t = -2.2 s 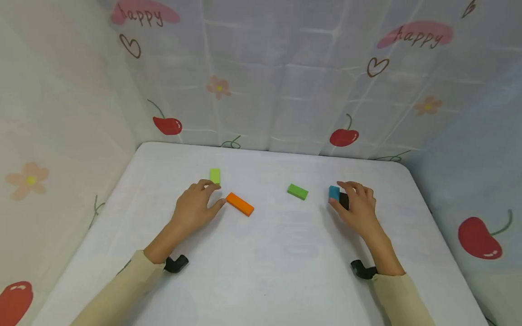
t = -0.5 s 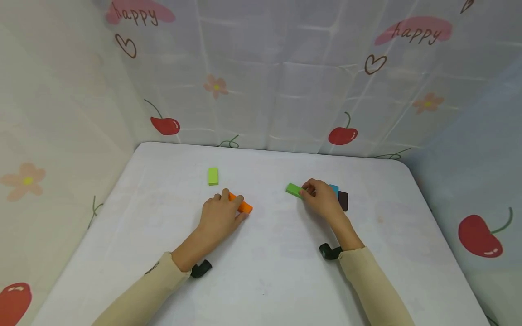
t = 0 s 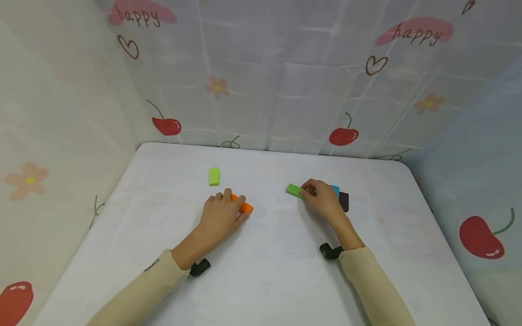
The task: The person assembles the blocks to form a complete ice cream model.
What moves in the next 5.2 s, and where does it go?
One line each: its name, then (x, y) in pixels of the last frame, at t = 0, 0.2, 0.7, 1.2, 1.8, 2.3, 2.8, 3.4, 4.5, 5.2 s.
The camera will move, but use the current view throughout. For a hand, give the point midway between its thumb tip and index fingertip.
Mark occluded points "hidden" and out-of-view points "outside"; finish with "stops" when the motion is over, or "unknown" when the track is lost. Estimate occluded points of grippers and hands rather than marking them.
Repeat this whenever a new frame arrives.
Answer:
long orange block: (243, 205) (244, 204) (253, 210) (258, 216) (265, 222) (271, 226) stops
green block: (296, 191) (295, 191) (292, 190) (287, 190) (280, 189) (276, 188) (272, 187) (271, 191) (272, 205) (271, 205)
left hand: (246, 209) (249, 209) (258, 214) (263, 223) (267, 231) (273, 236) stops
right hand: (303, 191) (302, 190) (299, 189) (294, 188) (287, 187) (282, 186) (279, 185) (278, 189) (279, 203) (277, 205)

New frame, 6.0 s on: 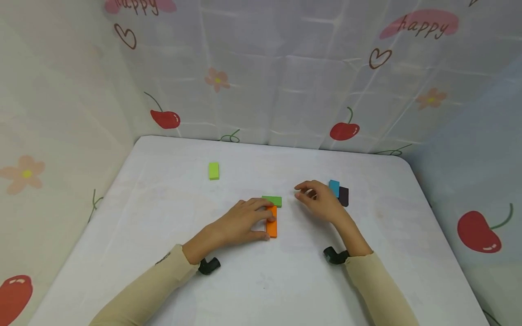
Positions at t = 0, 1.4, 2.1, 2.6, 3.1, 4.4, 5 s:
blue block: (334, 187) (333, 188) (326, 186) (318, 182) (311, 179) (292, 174) (282, 172)
right hand: (298, 192) (338, 189) (334, 186) (326, 182) (319, 179) (300, 171) (290, 168)

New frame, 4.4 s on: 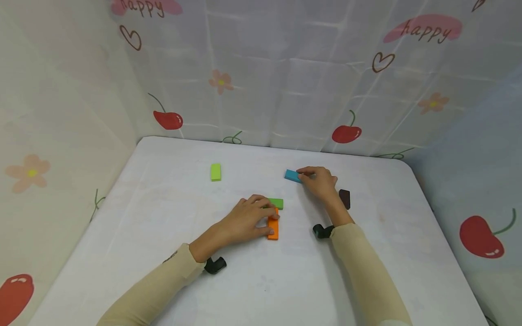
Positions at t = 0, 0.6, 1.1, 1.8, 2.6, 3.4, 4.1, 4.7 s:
blue block: (294, 176) (284, 174) (275, 173) (273, 176) (272, 183) (273, 190) stops
left hand: (278, 226) (278, 227) (278, 226) (277, 226) (278, 226) (278, 226) (278, 224) (277, 215)
right hand: (302, 173) (292, 170) (283, 169) (281, 172) (280, 180) (280, 187) (280, 191) (280, 191)

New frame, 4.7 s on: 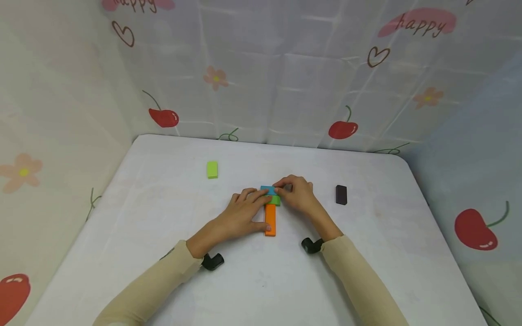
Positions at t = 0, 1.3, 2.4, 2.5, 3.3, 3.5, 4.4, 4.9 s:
dark brown block: (341, 195) (340, 194) (337, 189) (336, 187) (331, 175) (330, 173) (320, 169) (310, 168)
right hand: (277, 188) (345, 189) (343, 188) (342, 186) (338, 177) (338, 175) (327, 168) (318, 166)

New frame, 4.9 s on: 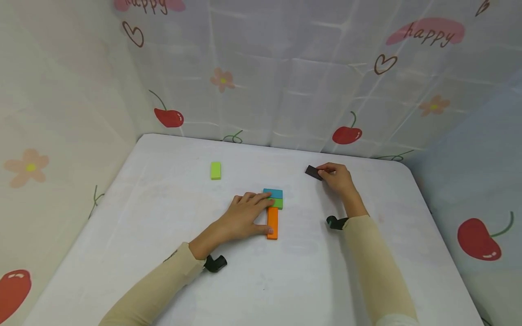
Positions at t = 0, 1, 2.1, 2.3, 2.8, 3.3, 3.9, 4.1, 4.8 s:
dark brown block: (314, 172) (292, 170) (273, 170) (272, 171) (272, 175) (273, 180) (272, 184) stops
right hand: (321, 170) (299, 167) (278, 167) (278, 167) (278, 172) (278, 177) (278, 181) (278, 182) (278, 194)

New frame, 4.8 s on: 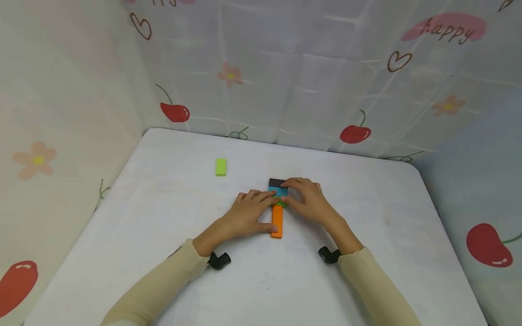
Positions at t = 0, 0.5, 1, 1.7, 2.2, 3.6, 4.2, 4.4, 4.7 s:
light lime-green block: (221, 167) (221, 167) (221, 167) (221, 167) (221, 167) (222, 166) (231, 161) stops
left hand: (281, 214) (281, 214) (280, 214) (281, 214) (265, 204) (223, 165) (229, 161) stops
right hand: (284, 193) (282, 209) (279, 201) (281, 209) stops

